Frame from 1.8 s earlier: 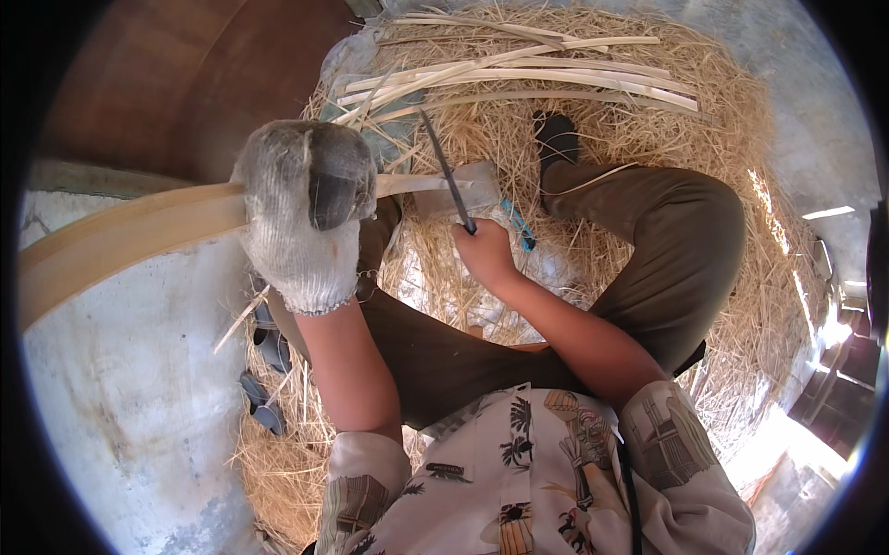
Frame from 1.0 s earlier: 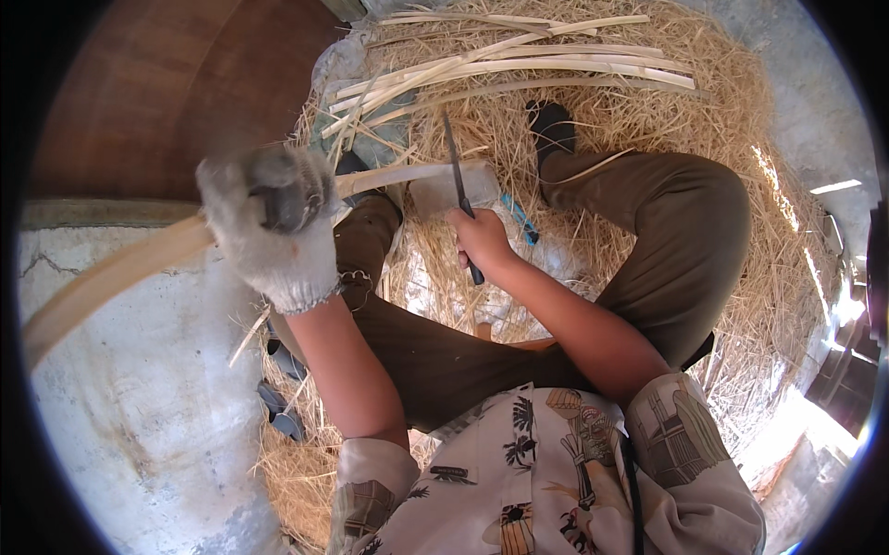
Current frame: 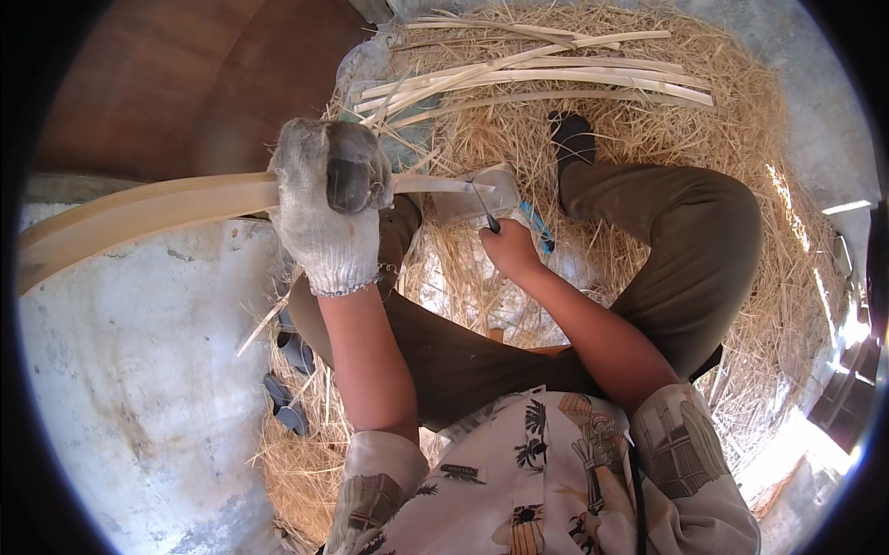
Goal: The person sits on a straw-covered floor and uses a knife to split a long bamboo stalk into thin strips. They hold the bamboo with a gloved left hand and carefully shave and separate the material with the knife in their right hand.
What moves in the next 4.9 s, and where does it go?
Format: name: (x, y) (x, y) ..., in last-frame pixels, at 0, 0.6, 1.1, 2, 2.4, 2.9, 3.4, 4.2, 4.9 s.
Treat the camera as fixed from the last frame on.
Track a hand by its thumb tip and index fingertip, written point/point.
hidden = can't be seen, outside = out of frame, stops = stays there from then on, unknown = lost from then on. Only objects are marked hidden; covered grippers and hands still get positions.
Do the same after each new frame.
long bamboo strip: (267, 193) (291, 181) (311, 145) (285, 164) (239, 202) (324, 227) (305, 243) (284, 338) (266, 389)
large black knife: (486, 212) (507, 140) (495, 202) (502, 157) (502, 212) (422, 200) (415, 200) (489, 220) (486, 189)
left hand: (290, 131)/(329, 145) (344, 136)/(346, 116) (344, 114)/(356, 100) (326, 117)/(349, 118) (268, 135)/(294, 144) (197, 256)/(231, 239) (150, 304)/(221, 296) (194, 463)/(256, 439) outside/(251, 534)
right hand: (482, 231)/(488, 239) (483, 203)/(491, 217) (490, 233)/(501, 241) (483, 212)/(494, 230) (494, 225)/(505, 242) (456, 241)/(473, 246) (453, 240)/(465, 248) (486, 241)/(499, 252) (487, 218)/(495, 223)

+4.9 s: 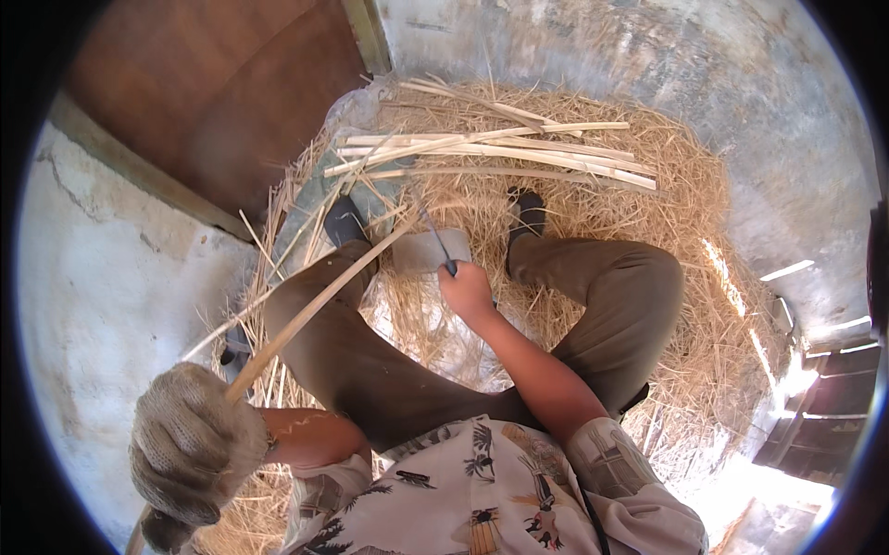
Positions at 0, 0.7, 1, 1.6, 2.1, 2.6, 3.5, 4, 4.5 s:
long bamboo strip: (257, 364) (285, 355) (276, 364) (263, 375) (300, 294) (322, 276) (293, 278) (305, 165) (254, 218)
large black knife: (442, 247) (398, 241) (440, 229) (452, 265) (464, 262) (445, 275) (447, 301) stops
blue utility knife: (479, 282) (479, 282) (479, 282) (479, 282) (479, 282) (479, 282) (479, 282) (448, 242) (452, 187)
left hand: (168, 528)/(213, 508) (232, 527)/(255, 489) (198, 533)/(239, 503) (176, 543)/(229, 511) (156, 383)/(222, 358) (180, 312)/(244, 280) (165, 302)/(212, 297) (343, 138)/(359, 152) (274, 187)/(291, 185)
right hand: (439, 272)/(445, 278) (427, 273)/(435, 272) (445, 270)/(452, 273) (448, 278)/(449, 289) (453, 277)/(452, 288) (453, 307)/(462, 306) (474, 311)/(487, 295) (470, 240)/(455, 226) (480, 199)/(461, 205)

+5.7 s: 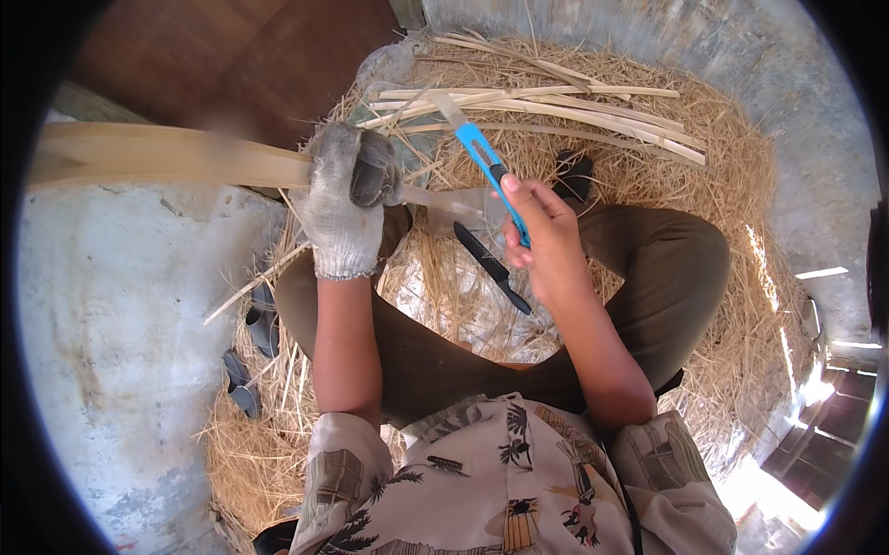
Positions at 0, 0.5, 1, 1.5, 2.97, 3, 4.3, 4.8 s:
long bamboo strip: (299, 171) (302, 171) (309, 172) (307, 170) (373, 227) (369, 231) (404, 230) (400, 229)
blue utility knife: (493, 172) (494, 173) (493, 181) (496, 183) (475, 218) (465, 221) (441, 239) (458, 231)
left hand: (335, 135)/(354, 149) (340, 143)/(361, 154) (347, 145)/(369, 155) (350, 141)/(372, 154) (193, 281)/(291, 221) (185, 290)/(288, 231) (185, 302)/(317, 242) (185, 313)/(315, 263)
right hand: (512, 184)/(505, 208) (507, 189)/(487, 203) (505, 198)/(492, 212) (512, 208)/(497, 210) (471, 237)/(472, 247) (467, 237)/(470, 250) (446, 252)/(459, 260) (463, 240)/(471, 261)

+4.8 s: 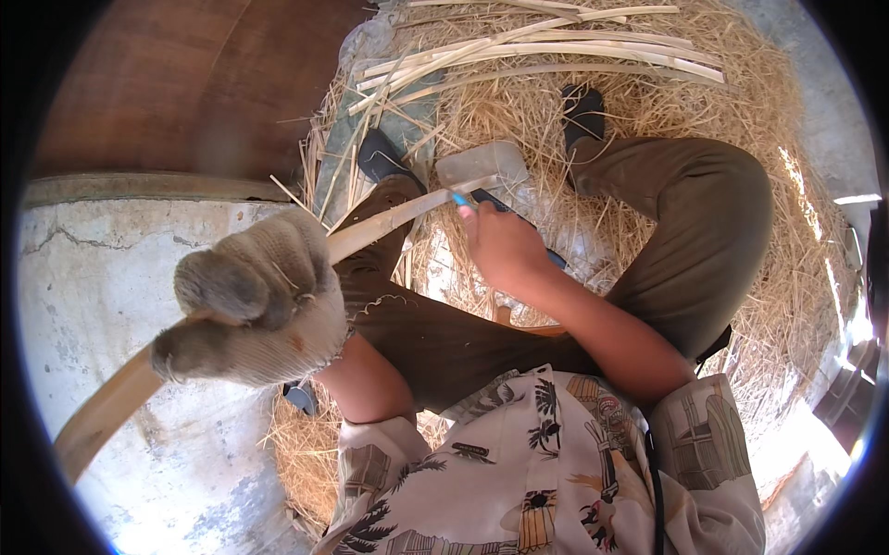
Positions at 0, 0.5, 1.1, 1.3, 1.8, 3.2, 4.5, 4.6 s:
long bamboo strip: (338, 246) (316, 257) (314, 264) (312, 262) (321, 262) (324, 255) (316, 259) (300, 257)
blue utility knife: (461, 201) (425, 213) (431, 213) (448, 204) (464, 199) (488, 188) (492, 163) (477, 143)
left hand: (162, 385)/(249, 314) (158, 375)/(243, 338) (171, 388)/(243, 346) (166, 377)/(236, 339) (180, 383)/(245, 343) (189, 416)/(260, 382) (203, 399)/(248, 375) (199, 383)/(242, 355)
right hand: (467, 210)/(484, 230) (436, 228)/(457, 241) (442, 224)/(461, 233) (453, 214)/(469, 226) (471, 206)/(485, 221) (491, 194)/(503, 208) (491, 170)/(500, 187) (478, 147)/(483, 166)

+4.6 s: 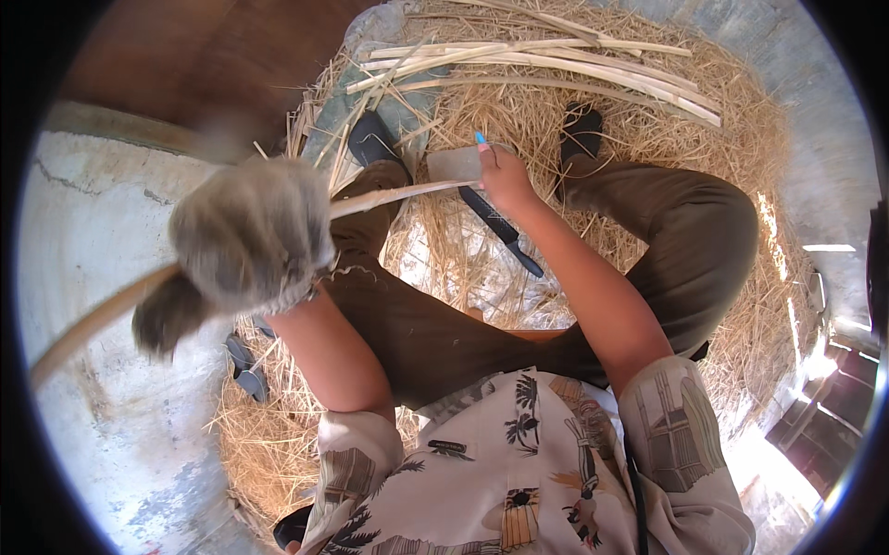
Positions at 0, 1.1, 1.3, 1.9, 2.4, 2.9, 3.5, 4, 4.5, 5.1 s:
long bamboo strip: (336, 210) (354, 221) (356, 219) (383, 217) (365, 223) (374, 226) (363, 221) (369, 226) (372, 218) (362, 215)
blue utility knife: (481, 140) (407, 223) (407, 221) (415, 211) (428, 206) (431, 211) (431, 210) (415, 215) stops
left hand: (175, 358)/(244, 323) (171, 398)/(256, 322) (165, 387)/(260, 318) (174, 379)/(281, 304) (183, 382)/(277, 318) (206, 388)/(292, 344) (180, 387)/(276, 330) (181, 399)/(289, 339) (189, 409)/(286, 335) (194, 366)/(281, 317)
right hand: (483, 144)/(481, 164) (418, 237)/(425, 260) (416, 235)/(425, 258) (432, 221)/(432, 248) (439, 218)/(437, 249) (441, 221)/(439, 252) (436, 224)/(439, 260) (429, 223)/(434, 264) (426, 232)/(429, 265) (430, 231)/(422, 270)

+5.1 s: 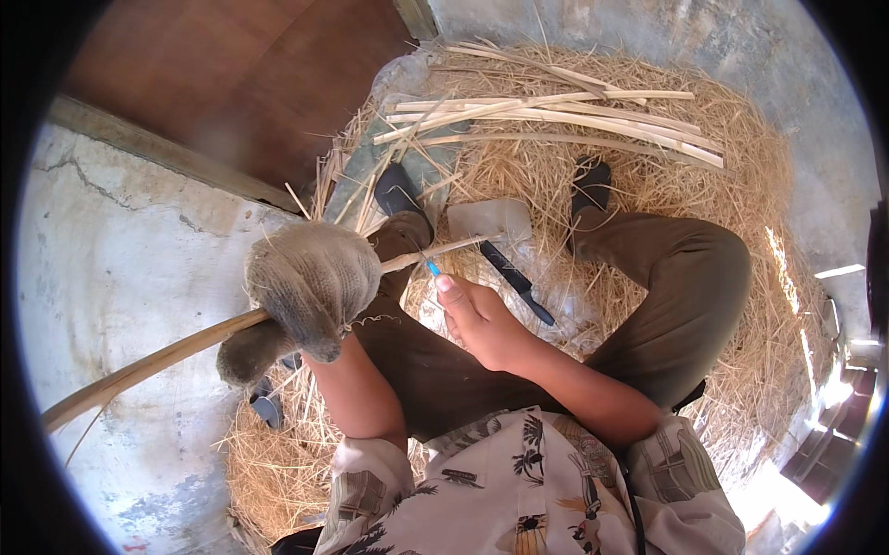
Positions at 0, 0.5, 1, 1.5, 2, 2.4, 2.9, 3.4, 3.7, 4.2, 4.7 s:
long bamboo strip: (385, 266) (377, 270) (384, 277) (391, 274) (375, 270) (374, 271) (359, 265) (367, 269) (366, 271) (389, 275) (367, 268)
blue utility knife: (433, 269) (424, 281) (433, 278) (442, 264) (453, 252) (469, 252) (462, 248) (456, 249) (473, 247) (492, 247) (490, 242)
left hand: (240, 369)/(314, 342) (271, 364)/(305, 357) (269, 375)/(312, 366) (261, 387)/(321, 369) (236, 374)/(300, 353) (230, 377)/(297, 353) (202, 353)/(284, 333) (209, 367)/(283, 333) (214, 375)/(283, 349) (237, 386)/(314, 365) (214, 382)/(291, 356)
right hand: (443, 280)/(437, 315) (435, 294)/(438, 321) (443, 291)/(441, 314) (451, 275)/(450, 307) (458, 261)/(457, 293) (471, 257)/(476, 293) (464, 254)/(462, 285) (463, 257)/(459, 275) (478, 254)/(475, 273) (490, 248)/(488, 268) (491, 246)/(487, 263)

